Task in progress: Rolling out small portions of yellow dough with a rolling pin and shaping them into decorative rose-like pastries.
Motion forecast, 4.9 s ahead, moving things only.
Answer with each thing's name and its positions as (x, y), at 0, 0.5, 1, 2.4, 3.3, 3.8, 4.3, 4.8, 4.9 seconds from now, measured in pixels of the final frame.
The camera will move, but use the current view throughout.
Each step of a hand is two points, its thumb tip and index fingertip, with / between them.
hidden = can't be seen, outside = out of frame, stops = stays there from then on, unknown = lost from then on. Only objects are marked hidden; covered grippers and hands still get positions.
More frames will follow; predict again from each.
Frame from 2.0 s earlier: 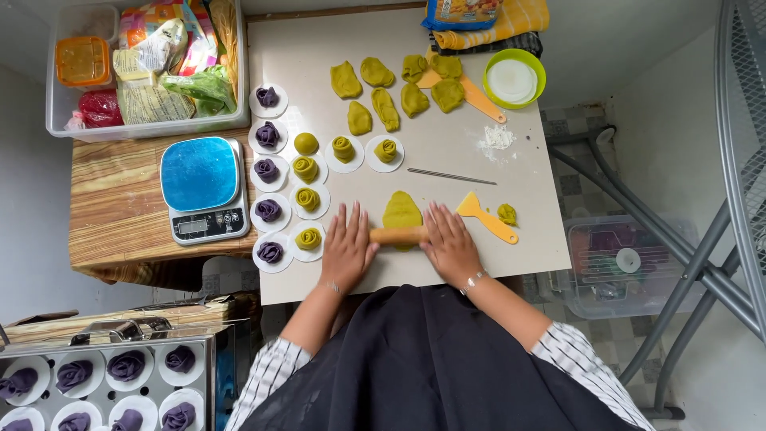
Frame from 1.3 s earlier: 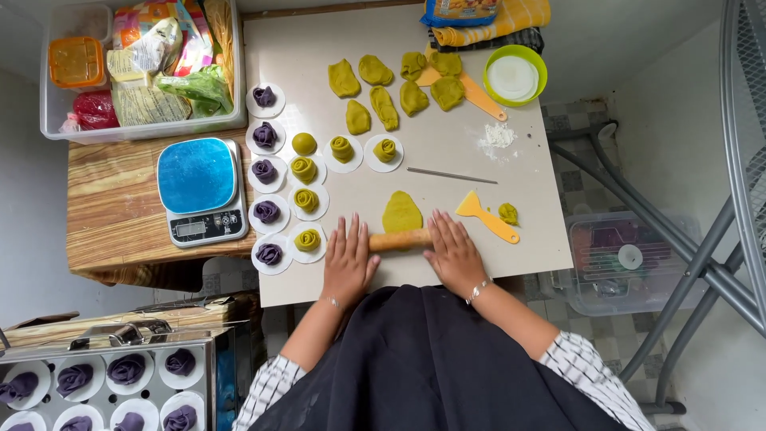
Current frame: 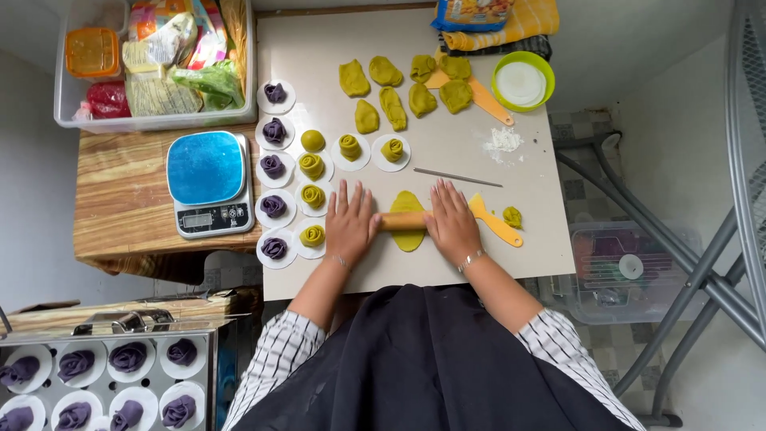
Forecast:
left hand: (381, 215)/(369, 191) (381, 189)/(363, 162) (382, 237)/(367, 205) (383, 211)/(366, 184) (385, 250)/(375, 218) (386, 207)/(371, 182) (386, 230)/(374, 198) (378, 220)/(371, 205) (389, 213)/(383, 197)
right hand: (425, 215)/(431, 189) (422, 183)/(433, 162) (426, 237)/(432, 207) (427, 209)/(433, 181) (429, 252)/(433, 221) (425, 202)/(432, 177) (427, 228)/(434, 198) (433, 233)/(437, 211) (430, 216)/(435, 194)

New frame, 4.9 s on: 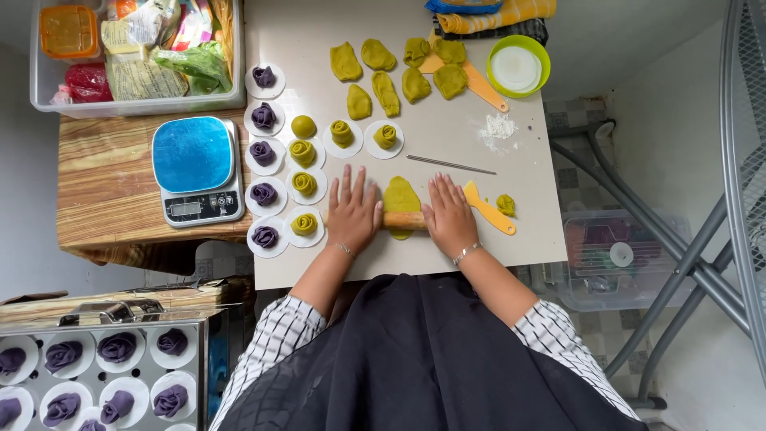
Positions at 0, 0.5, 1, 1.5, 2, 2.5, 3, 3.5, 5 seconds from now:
wooden rolling pin: (400, 220) (400, 233) (399, 211) (400, 214) (401, 220) (401, 197) (401, 212) (399, 222) (393, 213)
left hand: (381, 202)/(375, 185) (383, 225)/(375, 200) (387, 184)/(374, 162) (387, 205)/(382, 174) (385, 213)/(376, 186) (386, 170)/(372, 143) (384, 200)/(372, 173) (385, 225)/(374, 197) (382, 215)/(368, 190)
right hand: (423, 205)/(428, 182) (421, 241)/(424, 213) (427, 189)/(435, 165) (430, 190)/(438, 165) (429, 213)/(434, 187) (432, 161)/(443, 138) (431, 194)/(435, 169) (429, 226)/(432, 199) (416, 212)/(420, 185)

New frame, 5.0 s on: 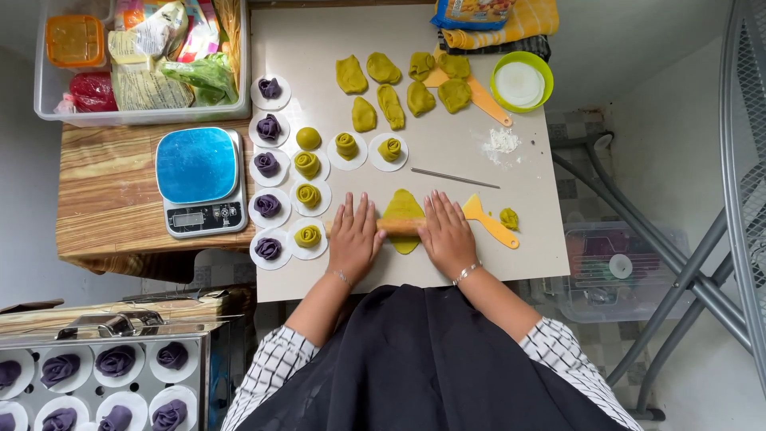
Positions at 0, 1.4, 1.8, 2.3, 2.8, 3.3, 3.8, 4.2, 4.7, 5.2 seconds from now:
wooden rolling pin: (397, 227) (398, 214) (398, 221) (395, 222) (398, 202) (397, 223) (397, 229) (400, 215) (400, 233) (400, 230)
left hand: (387, 230)/(373, 204) (387, 209)/(372, 184) (388, 228)/(372, 197) (386, 232)/(373, 203) (384, 191)/(370, 168) (377, 225)/(375, 205) (383, 216)/(374, 194) (384, 197)/(376, 174) (383, 231)/(375, 204) (383, 221)/(373, 197)
right hand: (420, 227)/(424, 200) (419, 201)/(427, 175) (423, 220)/(428, 193) (422, 226)/(427, 199) (420, 177)/(428, 153) (422, 224)/(428, 196) (415, 220)/(421, 192) (415, 186)/(427, 163) (418, 234)/(423, 205) (421, 224)/(427, 197)

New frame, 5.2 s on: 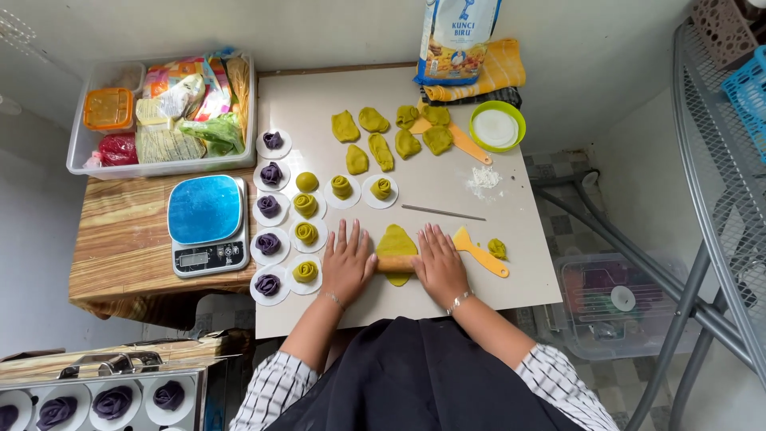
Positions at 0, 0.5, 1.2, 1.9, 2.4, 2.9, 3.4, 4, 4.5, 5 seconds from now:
left hand: (377, 255)/(367, 233) (375, 227)/(364, 208) (372, 233)/(365, 217) (371, 228)/(364, 212) (369, 235)/(361, 216) (370, 266)/(362, 239) (370, 253)/(362, 232) (372, 269)/(376, 251) (374, 251)/(363, 229) (381, 257)/(367, 233)
right hand: (413, 257)/(418, 232) (415, 226)/(422, 208) (417, 234)/(421, 217) (418, 231)/(421, 213) (417, 237)/(421, 218) (417, 266)/(421, 242) (413, 252)/(417, 229) (438, 261)/(435, 245) (426, 241)/(430, 222) (425, 255)/(429, 233)

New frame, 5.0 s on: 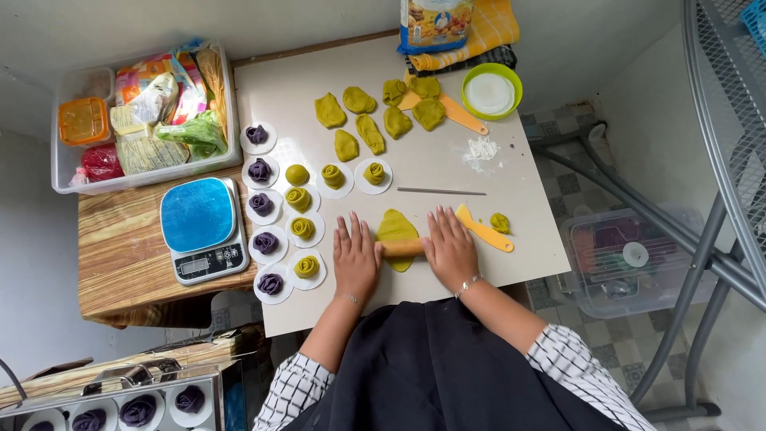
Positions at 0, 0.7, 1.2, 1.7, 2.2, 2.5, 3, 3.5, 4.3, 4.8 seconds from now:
wooden rolling pin: (399, 249) (399, 246) (398, 222) (399, 245) (399, 243) (400, 231) (398, 245) (398, 225) stops
left hand: (381, 245)/(364, 222) (384, 246)/(366, 222) (379, 201)/(359, 180) (384, 248)/(367, 220) (381, 246)/(364, 220) (380, 224)/(363, 200) (382, 255)/(364, 226) (379, 214)/(360, 191) stops
right hand: (425, 239)/(428, 214) (424, 236)/(427, 210) (417, 188)/(428, 164) (426, 240)/(430, 214) (424, 240)/(429, 212) (422, 218)/(430, 193) (425, 249)/(430, 220) (418, 204)/(426, 179) stops

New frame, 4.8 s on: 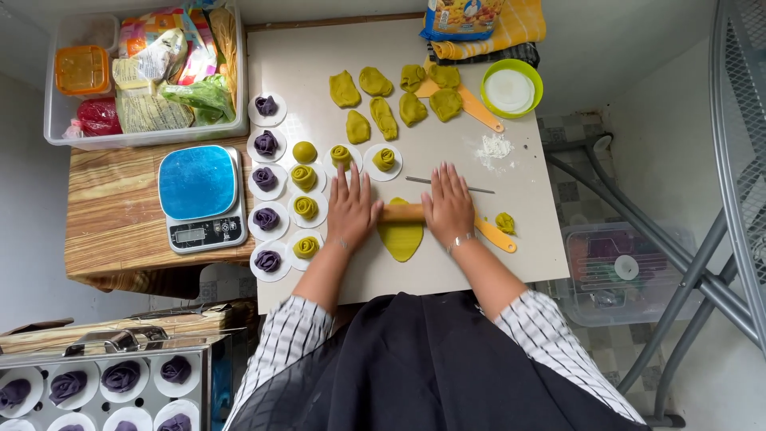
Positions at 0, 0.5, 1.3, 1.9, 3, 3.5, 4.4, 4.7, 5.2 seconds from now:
wooden rolling pin: (401, 213) (399, 228) (403, 223) (417, 222) (459, 215) stops
flattened yellow dough piece: (401, 230) (399, 227) (400, 228) (399, 229) (397, 230) (397, 232) (399, 236) (400, 246) (421, 258)
left hand: (383, 201)/(367, 174) (383, 237)/(366, 205) (385, 234)/(366, 202) (395, 250)/(363, 219) (397, 249)/(375, 222) (396, 249)/(376, 223) (394, 249)/(376, 223) (393, 248)/(375, 223) (406, 262)/(413, 253)
right hand: (422, 195)/(433, 171) (423, 233)/(431, 206) (424, 226)/(433, 196) (445, 249)/(453, 232) (400, 208)/(392, 198) (394, 196)/(388, 194) (391, 216)/(392, 215) (403, 233)/(400, 232) (438, 251)/(430, 250)

